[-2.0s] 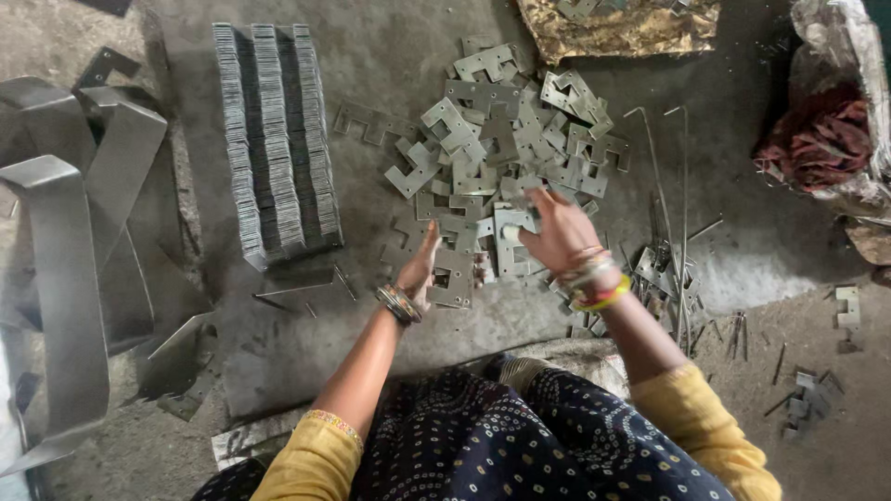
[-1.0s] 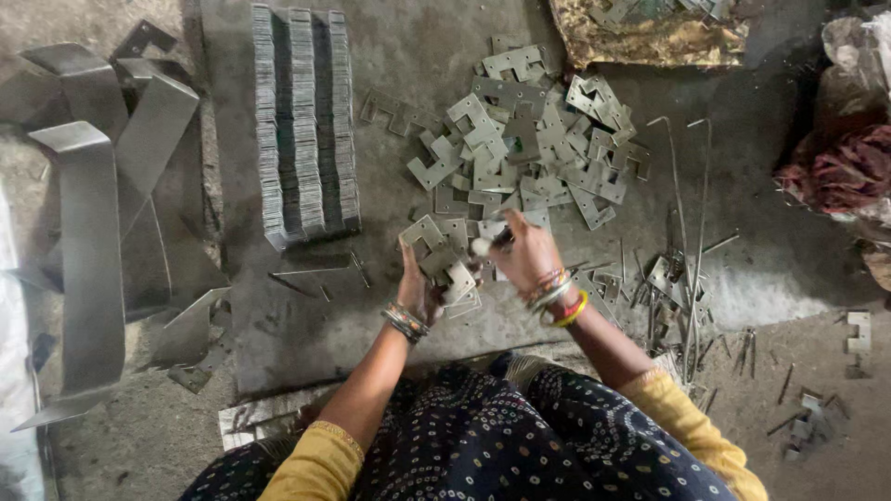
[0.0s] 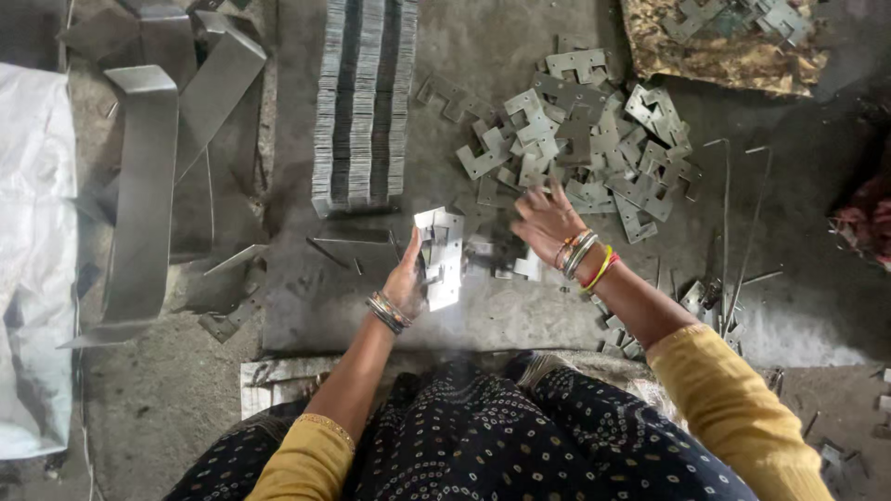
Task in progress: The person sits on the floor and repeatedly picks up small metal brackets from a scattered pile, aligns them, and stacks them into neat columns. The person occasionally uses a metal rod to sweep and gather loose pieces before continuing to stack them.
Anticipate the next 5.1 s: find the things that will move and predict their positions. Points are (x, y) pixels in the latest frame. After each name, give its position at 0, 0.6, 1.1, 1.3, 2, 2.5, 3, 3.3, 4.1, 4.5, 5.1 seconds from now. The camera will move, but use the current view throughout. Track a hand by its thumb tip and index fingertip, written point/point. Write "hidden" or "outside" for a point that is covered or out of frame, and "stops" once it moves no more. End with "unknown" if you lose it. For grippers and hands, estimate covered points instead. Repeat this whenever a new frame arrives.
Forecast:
handful of notched metal brackets: (441, 259) (442, 265) (426, 261) (424, 260) (484, 279) (503, 259) (513, 236) (512, 233) (525, 237) (522, 249) (530, 237)
left hand: (412, 229)/(450, 234) (392, 234)/(439, 239) (375, 233)/(433, 237) (374, 230)/(431, 236) (457, 228)/(504, 258) (492, 214)/(520, 241) (495, 206)/(495, 213) (492, 199)/(511, 210) (509, 198)/(538, 216) (512, 214)/(532, 226) (523, 209)/(546, 219)
right hand: (531, 236)/(520, 231) (511, 267)/(508, 246) (487, 242)/(464, 213) (476, 254)/(450, 239) (604, 221)/(618, 197) (663, 154)/(682, 129) (635, 214)/(638, 189) (667, 202)/(673, 172) (630, 230)/(635, 209) (634, 210)/(648, 185) (629, 218)/(626, 200)

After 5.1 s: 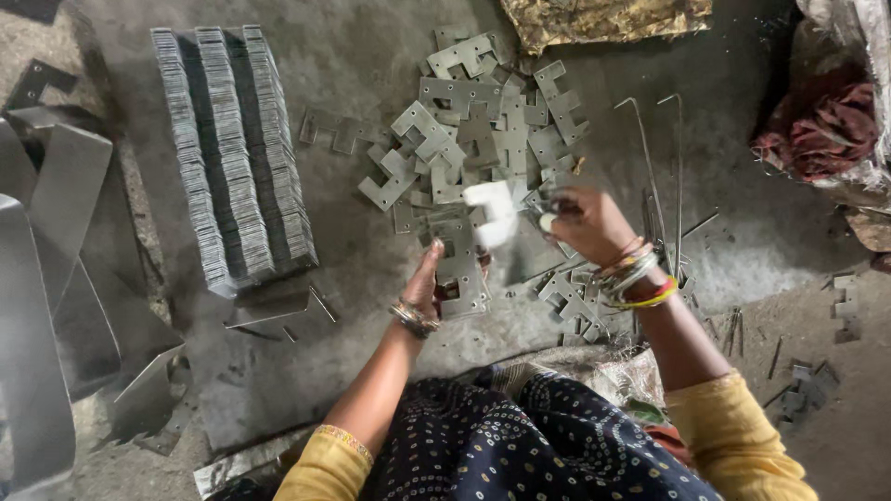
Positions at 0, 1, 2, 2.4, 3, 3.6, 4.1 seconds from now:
handful of notched metal brackets: (457, 267) (449, 280) (432, 283) (445, 280) (434, 277) (435, 280) (427, 279)
left hand: (440, 242)/(470, 241) (413, 246)/(451, 249) (431, 269)/(438, 256) (429, 259)/(421, 237) (383, 252)/(443, 244) (404, 257)/(442, 257) (387, 252)/(427, 252)
right hand: (550, 223)/(545, 203) (522, 259)/(515, 228) (542, 215)/(552, 210) (535, 238)/(524, 220) (528, 153)/(527, 152) (531, 170)/(541, 154) (534, 191)/(567, 167)

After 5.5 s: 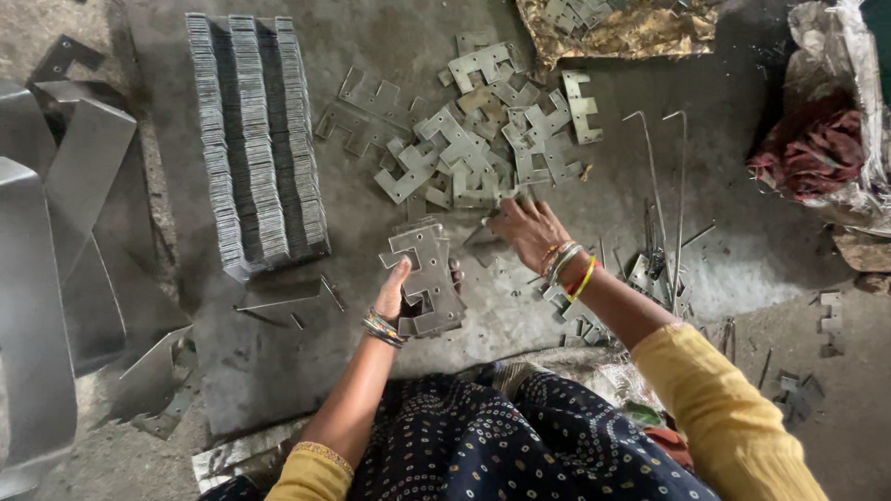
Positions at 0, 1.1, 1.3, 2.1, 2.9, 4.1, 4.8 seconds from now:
handful of notched metal brackets: (429, 280) (421, 280) (424, 279) (441, 290) (452, 273) (445, 268) (433, 254)
left hand: (403, 257)/(443, 257) (396, 263)/(427, 251) (420, 270)/(430, 256) (450, 278)/(431, 255) (399, 240)/(422, 230) (409, 231)/(432, 234) (242, 263)/(189, 209)
right hand: (518, 237)/(492, 219) (486, 222)/(482, 205) (457, 260)/(450, 233) (466, 299)/(473, 262) (467, 309)/(474, 269) (470, 308)/(467, 264) (447, 284)/(456, 241)

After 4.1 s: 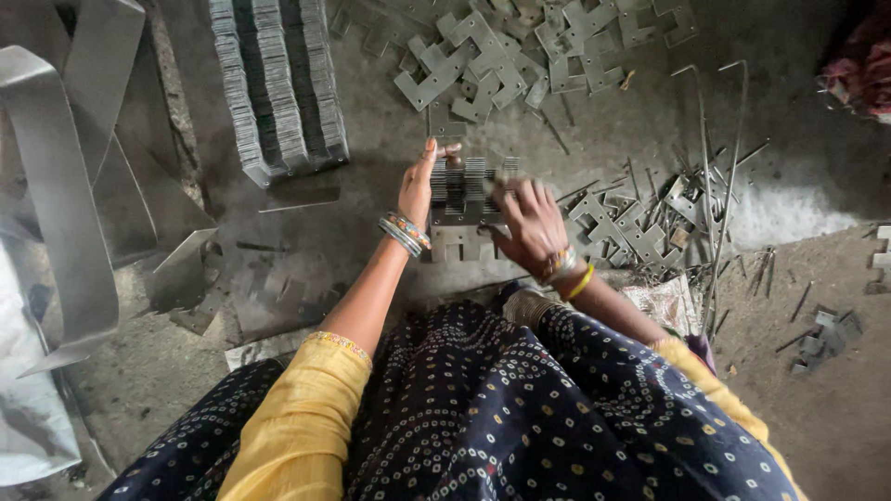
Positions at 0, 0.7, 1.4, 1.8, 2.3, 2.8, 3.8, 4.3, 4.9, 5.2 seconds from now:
handful of notched metal brackets: (466, 191) (455, 178) (265, 154) (272, 183) (304, 53) (287, 101) (379, 153) (411, 143) (273, 140) (294, 92)
left hand: (430, 149)/(454, 156) (257, 173)/(201, 110) (258, 179)/(206, 129) (209, 174)/(189, 157) (224, 151)/(212, 136) (236, 151)/(220, 138) (253, 142)/(233, 131) (221, 145)/(236, 144) (247, 155)/(236, 141) (253, 153)/(236, 137)
right hand: (490, 234)/(490, 185) (468, 211)/(480, 166) (302, 198)/(288, 127) (298, 202)/(267, 152) (347, 71)/(337, 46) (316, 144)/(311, 114) (372, 157)/(382, 157) (394, 144)/(404, 148) (310, 164)/(313, 138) (311, 152)/(312, 124)

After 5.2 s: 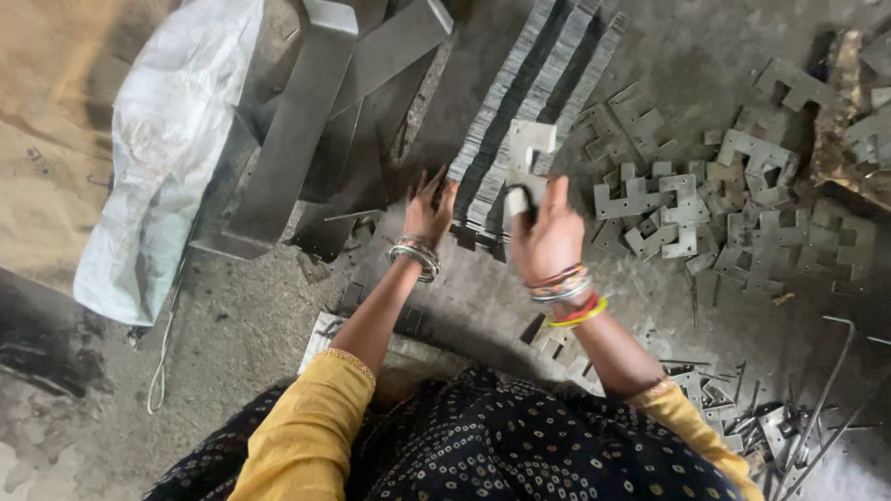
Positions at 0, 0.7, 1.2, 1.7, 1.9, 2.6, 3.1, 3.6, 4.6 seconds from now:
handful of notched metal brackets: (529, 167) (503, 202) (544, 245) (504, 239) (501, 241) (573, 267) (538, 216) (511, 196) (539, 244)
left hand: (452, 186)/(443, 168) (437, 173)/(434, 157) (438, 179)/(437, 158) (435, 182)/(434, 165) (437, 179)/(435, 170) (425, 214)/(436, 207) (433, 213)/(452, 200) (448, 213)/(460, 203) (473, 182)/(461, 153)
right hand: (511, 212)/(527, 194) (500, 239)/(522, 214) (533, 254)/(542, 241) (498, 269)/(519, 261) (504, 269)/(520, 257) (567, 276)/(572, 262) (549, 239)/(556, 225) (501, 237)/(524, 220) (537, 239)/(539, 242)

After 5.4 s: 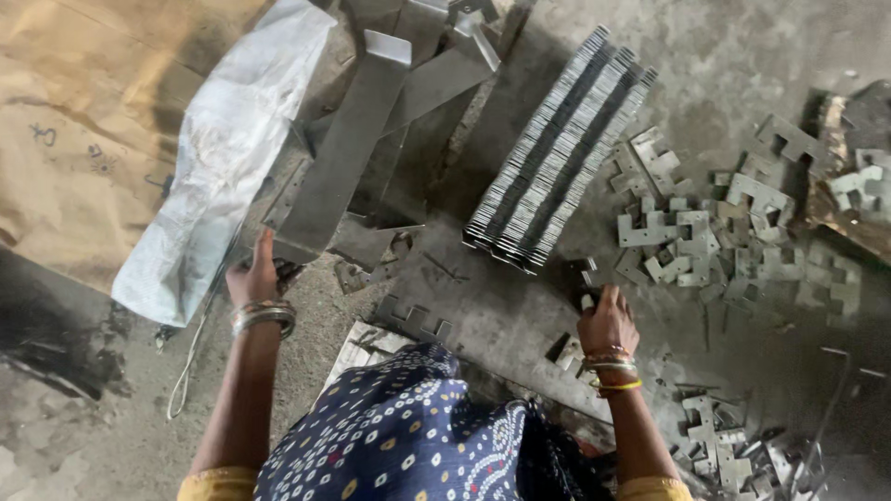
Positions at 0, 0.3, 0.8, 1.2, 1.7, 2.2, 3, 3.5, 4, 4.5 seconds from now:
handful of notched metal brackets: (583, 280) (588, 285) (594, 283) (600, 301) (553, 178) (628, 66) hidden hidden hidden hidden
long metal strip with bent ends: (345, 150) (378, 128) (565, 161) (576, 165) (581, 168) (563, 179) stops
pale notched metal bracket: (574, 358) (574, 358) (574, 358) (574, 358) (574, 358) (574, 358) (643, 377) (616, 359) (632, 345) (668, 346)
dark notched metal bracket: (415, 319) (415, 319) (415, 319) (415, 319) (415, 319) (415, 319) (415, 319) (415, 319) (461, 340) (518, 322)
left hand: (267, 236)/(252, 262) (322, 255)/(322, 255) (492, 236)/(487, 245) (504, 276)/(514, 259) (512, 283)/(529, 277) (510, 276)/(527, 262) (494, 317)/(499, 308) (437, 330)/(454, 304) (413, 336)/(429, 320) (454, 328)/(461, 313)
right hand: (591, 310)/(603, 296) (591, 307)/(608, 298) (594, 309)/(609, 294) (615, 298)/(624, 282) (588, 192)/(581, 173) (641, 90)/(695, 36) (644, 401)/(659, 370) (606, 385)/(634, 344) (657, 364)/(661, 350) (793, 351)/(799, 337)

